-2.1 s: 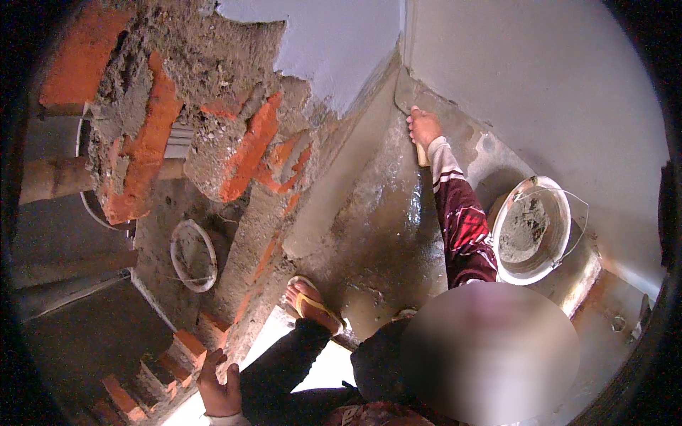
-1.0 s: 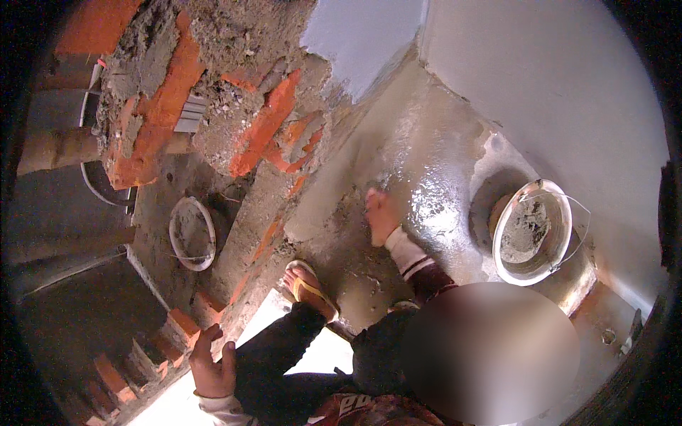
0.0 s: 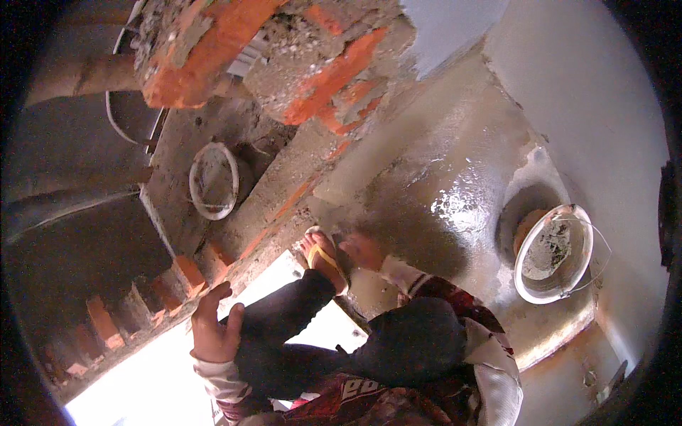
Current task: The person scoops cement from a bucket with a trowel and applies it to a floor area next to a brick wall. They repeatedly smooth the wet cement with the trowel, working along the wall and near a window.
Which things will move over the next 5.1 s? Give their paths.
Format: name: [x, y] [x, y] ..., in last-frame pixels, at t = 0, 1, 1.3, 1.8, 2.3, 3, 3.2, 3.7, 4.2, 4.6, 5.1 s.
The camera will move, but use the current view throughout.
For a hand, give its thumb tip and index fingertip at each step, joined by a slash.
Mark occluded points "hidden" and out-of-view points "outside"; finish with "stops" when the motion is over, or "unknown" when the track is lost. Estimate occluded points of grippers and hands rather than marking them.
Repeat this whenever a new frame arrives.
trowel with wooden handle: [339, 236] [594, 217] [582, 227] [523, 261] [317, 321] [242, 237] [196, 190] [265, 165] [259, 194] [283, 240] [308, 295]
orange cement bucket with white rim: [551, 253] [551, 253] [552, 249] [493, 254] [383, 266] [295, 248] [264, 254] [276, 253] [295, 338] [336, 378] [359, 313]
left hand: [236, 306]/[224, 289] [273, 305]/[258, 276] [319, 320]/[313, 291] [360, 276]/[328, 247] [340, 273]/[316, 247] [295, 282]/[277, 259] [288, 294]/[279, 282] [251, 292]/[254, 286] [271, 384]/[272, 379] [329, 412]/[330, 411] [369, 352]/[359, 353]
right hand: [341, 247]/[350, 243] [587, 252]/[590, 239] [581, 269]/[587, 257] [545, 306]/[543, 286] [353, 367]/[345, 350] [260, 267]/[257, 256] [203, 217]/[195, 194] [272, 209]/[271, 196] [270, 234]/[278, 214] [302, 250]/[293, 231] [317, 280]/[317, 270]

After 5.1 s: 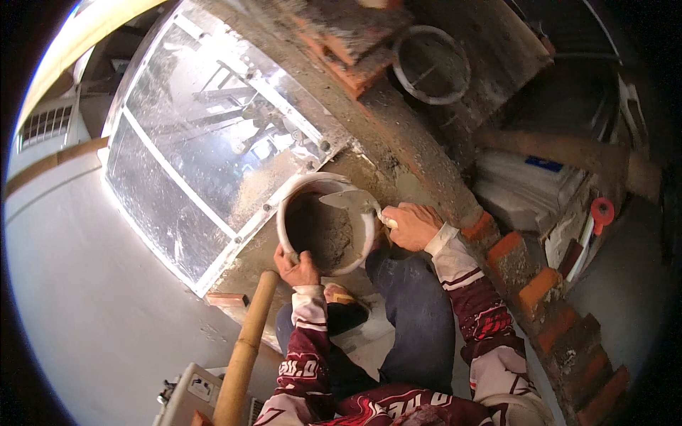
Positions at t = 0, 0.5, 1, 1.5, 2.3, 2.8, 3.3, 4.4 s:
trowel with wooden handle: [362, 204] [337, 194] [331, 207] [354, 204] [348, 219] [354, 192] [347, 216] [348, 214]
orange cement bucket with white rim: [325, 224] [342, 205] [339, 207] [341, 210] [335, 213] stops
left hand: [303, 253]/[292, 240] [330, 230]/[320, 214] [325, 225]/[308, 203] [324, 225]/[314, 204] [321, 229]/[313, 210] [314, 228]/[303, 208] [319, 227]/[311, 208] [315, 227]/[300, 205]
right hand: [393, 228]/[393, 219] [348, 206]/[351, 204] [345, 221]/[345, 214] [365, 218]/[365, 212] [359, 227]/[365, 222] [381, 215]/[379, 201] [365, 236]/[365, 223] [374, 230]/[367, 217]

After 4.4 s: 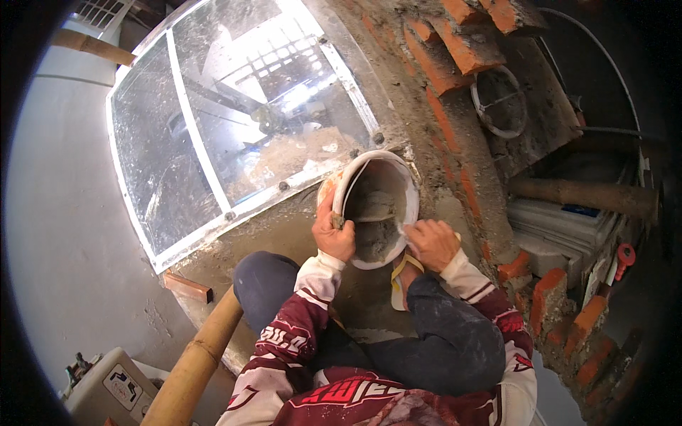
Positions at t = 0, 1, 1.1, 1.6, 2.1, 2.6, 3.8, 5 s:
trowel with wooden handle: [384, 218] [386, 233] [393, 230] [458, 222] [437, 205] [451, 219] [375, 242] [391, 222]
orange cement bucket with white rim: [372, 209] [362, 206] [357, 208] [356, 208] [359, 208] [359, 208] [377, 214] [360, 209]
left hand: [345, 221]/[336, 187] [324, 225]/[316, 205] [321, 226]/[315, 210] [317, 226]/[312, 208] [323, 223]/[316, 201] [319, 223]/[317, 204] [351, 232]/[347, 199] [328, 229]/[317, 205]
right hand: [409, 244]/[407, 227] [410, 252]/[415, 260] [418, 253]/[420, 260] [469, 235]/[458, 242] [428, 230]/[436, 222] [446, 240]/[453, 231] [388, 256]/[387, 246] [418, 243]/[416, 243]

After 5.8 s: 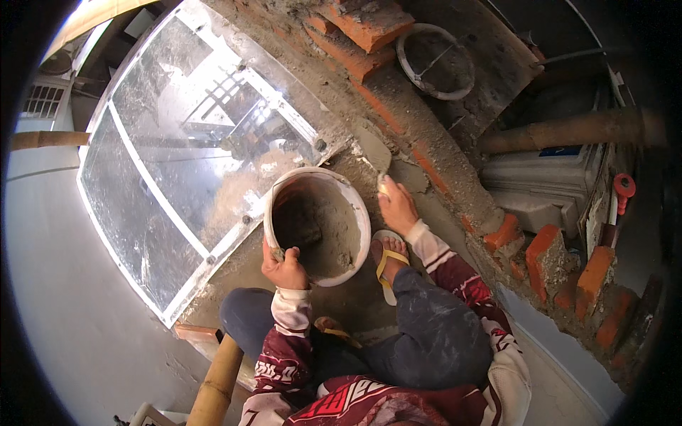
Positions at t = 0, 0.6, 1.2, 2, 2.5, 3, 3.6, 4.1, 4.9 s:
trowel with wooden handle: [377, 165] [401, 188] [407, 183] [405, 177] [377, 175] [414, 209] [388, 184] [436, 234] [395, 177]
orange cement bucket with white rim: [318, 226] [315, 228] [316, 227] [316, 226] [310, 227] [314, 226] [301, 229] [305, 227] [313, 230]
left hand: [292, 250]/[276, 228] [286, 251]/[274, 229] [286, 246]/[277, 226] [284, 246]/[273, 223] [278, 248]/[271, 228] [280, 245]/[274, 226] [268, 249]/[263, 232] [265, 244]/[263, 228] [276, 247]/[272, 225]
right hand: [382, 194]/[389, 174] [397, 215]/[405, 201] [410, 210]/[418, 198] [413, 203]/[416, 192] [389, 196]/[393, 195] [416, 236]/[422, 229] [386, 213]/[395, 202] [426, 262]/[435, 254] [391, 205]/[401, 199]

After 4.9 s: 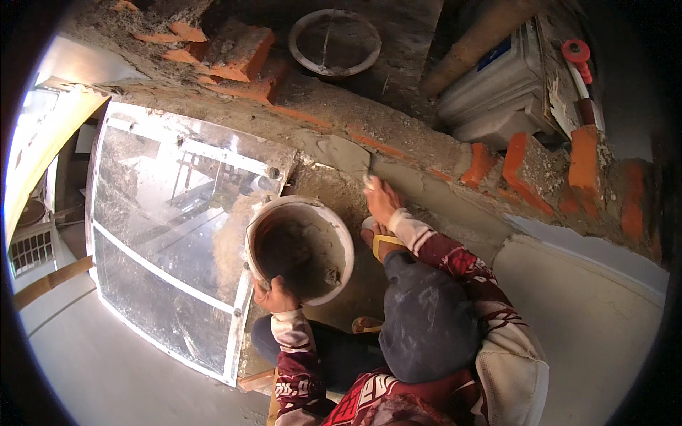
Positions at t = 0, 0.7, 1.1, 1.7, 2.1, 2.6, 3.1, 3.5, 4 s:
trowel with wooden handle: [356, 165] [443, 216] [364, 180] [458, 222] [355, 213] [331, 245] [328, 252] [341, 250] [332, 222]
left hand: [276, 279]/[263, 263] [279, 275]/[267, 259] [279, 270]/[271, 255] [281, 264]/[271, 248] [286, 264]/[268, 246] [294, 276]/[275, 257] [294, 278]/[271, 260] [304, 274]/[290, 256] [305, 279]/[290, 260]
right hand: [365, 191]/[372, 181] [442, 244]/[446, 232] [379, 207]/[383, 192] [459, 245]/[463, 236] [390, 231]/[386, 216] [356, 247]/[353, 239] [351, 252]/[339, 243] [352, 250]/[350, 243] [353, 227]/[347, 220]

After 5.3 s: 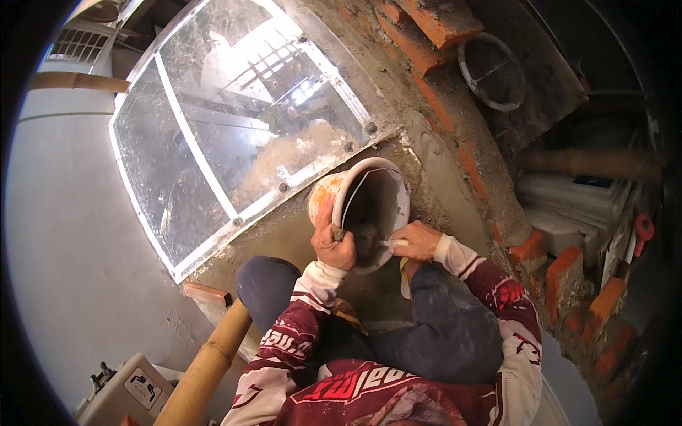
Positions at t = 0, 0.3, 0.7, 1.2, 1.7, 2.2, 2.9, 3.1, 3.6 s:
trowel with wooden handle: [378, 243] [388, 212] [395, 232] [375, 227] [405, 131] [417, 121] [408, 126] [408, 133] [431, 160]
orange cement bucket with white rim: [362, 214] [362, 213] [370, 213] [351, 210] [333, 226] [339, 224] [340, 224] [335, 225] [333, 225]
left hand: [345, 233]/[345, 209] [343, 231]/[344, 208] [359, 234]/[362, 220] [319, 234]/[305, 210] [309, 250]/[293, 228] [309, 247]/[295, 223] [310, 242]/[297, 214] [307, 243]/[295, 216] [304, 242]/[293, 218]
right hand: [396, 250]/[395, 243] [420, 227]/[414, 218] [404, 240]/[407, 232] [403, 241]/[406, 233] [418, 128]/[407, 140] [414, 147]/[418, 143] [400, 153]/[410, 140] [403, 157]/[414, 144] [421, 184]/[431, 170]

